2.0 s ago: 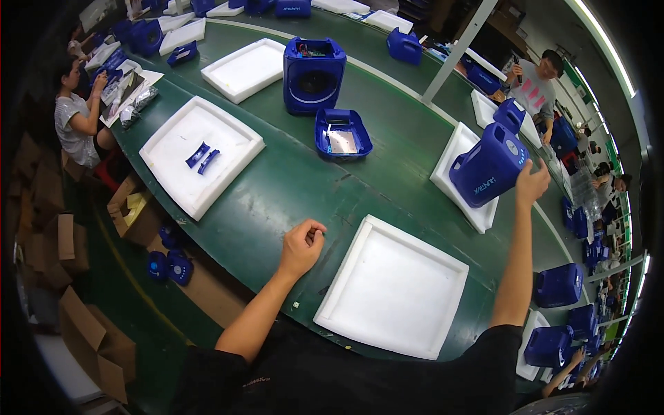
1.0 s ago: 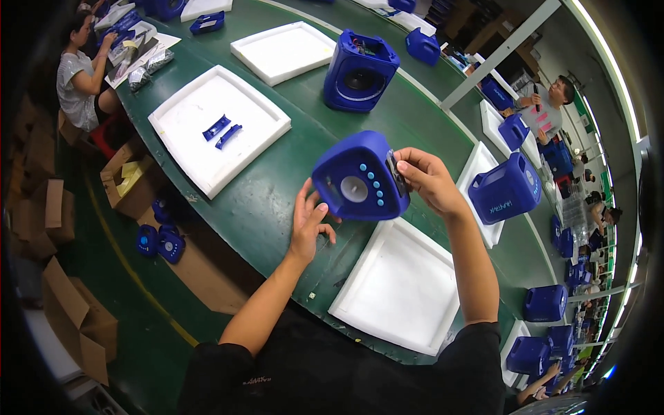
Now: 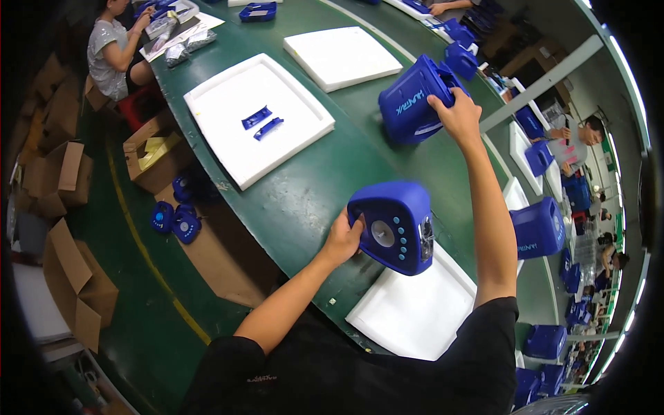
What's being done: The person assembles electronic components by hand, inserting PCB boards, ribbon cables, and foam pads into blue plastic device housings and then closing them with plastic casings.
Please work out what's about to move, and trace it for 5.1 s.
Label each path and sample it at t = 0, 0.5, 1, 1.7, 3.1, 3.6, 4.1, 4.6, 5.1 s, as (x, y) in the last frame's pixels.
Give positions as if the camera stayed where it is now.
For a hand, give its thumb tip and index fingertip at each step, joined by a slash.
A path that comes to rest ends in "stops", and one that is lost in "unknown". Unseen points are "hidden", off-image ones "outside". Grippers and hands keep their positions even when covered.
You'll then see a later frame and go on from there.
blue top cover with buttons: (391, 226) (317, 213) (332, 254) (352, 369) (459, 371) (460, 351) stops
blue speaker housing: (420, 101) (471, 257) (470, 298) stops
left hand: (361, 216)/(364, 207) (355, 202)/(368, 211) (373, 244)/(372, 250) (323, 323)/(328, 317) (408, 332)/(427, 318) (418, 327)/(454, 304) (411, 335)/(457, 303) stops
right hand: (430, 96)/(451, 92) (479, 316)/(507, 291) (465, 374)/(482, 360) (374, 337)/(358, 317) (496, 335)/(492, 329) (467, 297)/(463, 294) (460, 295)/(454, 301) stops

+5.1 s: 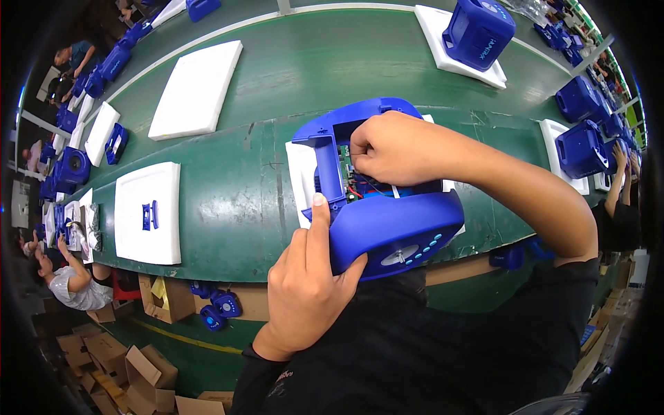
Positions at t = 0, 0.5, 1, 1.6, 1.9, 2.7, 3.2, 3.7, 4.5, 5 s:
blue top cover with buttons: (396, 233) (392, 233) (392, 231) (391, 230) (392, 229) (386, 232) (390, 234) (365, 156) (356, 157) (350, 148)
blue speaker housing: (358, 158) (358, 158) (358, 158) (358, 158) (358, 158) (358, 158) (358, 158) (358, 158) (370, 216) (368, 202)
left hand: (351, 255)/(318, 193) (349, 254)/(315, 193) (348, 255)/(316, 194) (346, 257)/(314, 195) (347, 254)/(316, 192) (344, 253)/(311, 196) (333, 251)/(312, 193) (304, 153)/(284, 130) (304, 151)/(268, 124) (290, 146)/(264, 126)
right hand: (364, 162)/(371, 166) (360, 162)/(365, 165) (355, 165)/(366, 166) (345, 162)/(364, 166) (349, 162)/(368, 165) (396, 155)/(416, 161) (439, 257)/(439, 209) (422, 152)/(425, 111) (415, 142)/(416, 104) (413, 125)/(413, 89)

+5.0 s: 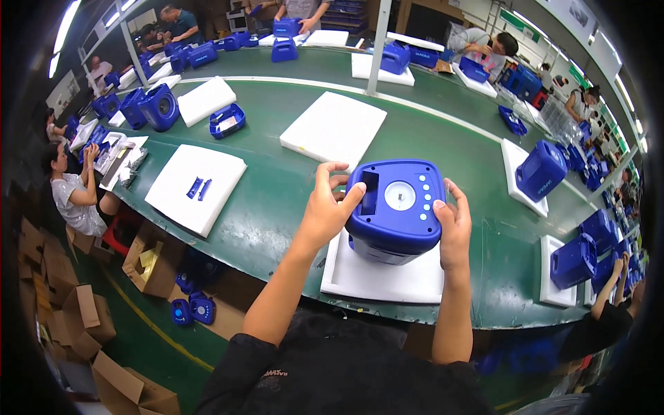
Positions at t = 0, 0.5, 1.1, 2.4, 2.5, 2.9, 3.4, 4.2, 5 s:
blue top cover with buttons: (396, 199) (372, 64) (344, 87) (380, 98) stops
blue speaker housing: (392, 244) (358, 105) (345, 123) (375, 130) stops
left hand: (361, 182)/(344, 165) (272, 224)/(272, 225) (275, 232)/(274, 227) (267, 229)/(268, 228) (266, 231)/(266, 230) (268, 231)/(267, 229) (276, 229)/(272, 228) (233, 278)/(236, 283) (205, 312)/(199, 325)
right hand: (439, 197)/(446, 178) (408, 74)/(400, 84) (365, 89)/(369, 102) (349, 192)/(345, 187) (348, 193)/(345, 188) (342, 193)/(343, 190) (344, 187)/(344, 188) (238, 258)/(231, 253) (300, 276)/(292, 260)

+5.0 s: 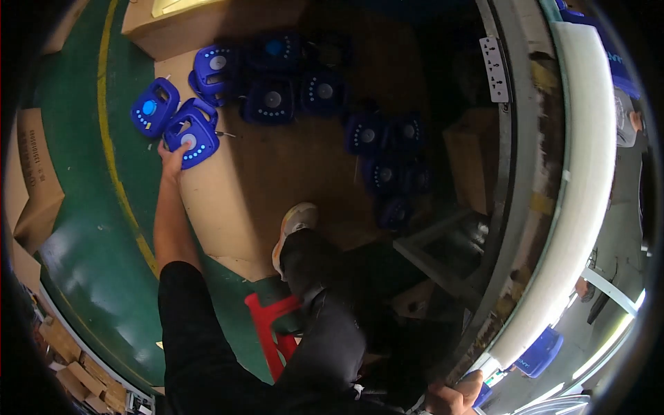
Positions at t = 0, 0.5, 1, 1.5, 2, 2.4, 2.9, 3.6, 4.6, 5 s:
blue top cover with buttons: (192, 140) (218, 137) (225, 155) (259, 283) (516, 389) (533, 318) (533, 326) (533, 337) stops
left hand: (190, 140)/(165, 141) (199, 143)/(175, 135) (227, 162)/(215, 152) (245, 289)/(203, 249) (515, 361)/(542, 313) (563, 280)/(555, 242) (491, 401)/(495, 404) outside outside outside
right hand: (418, 388)/(433, 373) (420, 375)/(431, 370) (414, 377)/(420, 373) (422, 374)/(433, 374) outside (357, 399)/(358, 395) (372, 339)/(374, 335) (422, 343)/(422, 341) outside outside

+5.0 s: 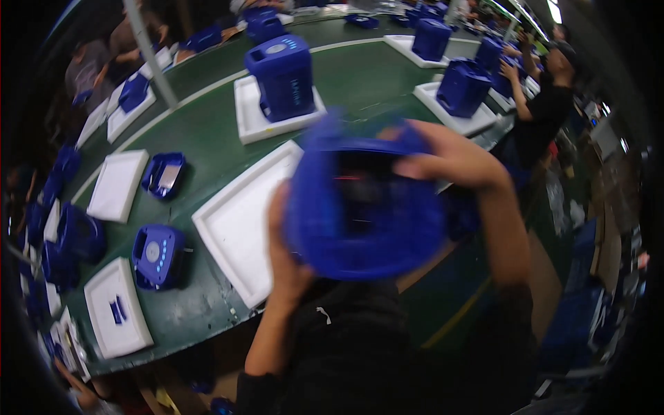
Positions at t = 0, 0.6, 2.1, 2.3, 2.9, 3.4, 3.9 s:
blue speaker housing: (363, 202) (234, 224) (323, 176) (323, 176) hidden hidden hidden
blue speaker housing: (463, 88) (463, 84) (453, 202) (447, 192) (444, 198) (438, 206) (414, 221)
left hand: (323, 234)/(290, 195) (233, 253)/(215, 238) (438, 184)/(448, 159) (440, 188)/(448, 161) (437, 194)/(444, 162) (441, 199)/(445, 166) (444, 206)/(445, 170)
right hand: (402, 175)/(389, 148) (450, 66)/(459, 59) (430, 199)/(434, 196) (438, 196)/(442, 193) (439, 202)/(441, 200) (429, 212)/(432, 206) (397, 228)/(404, 221)

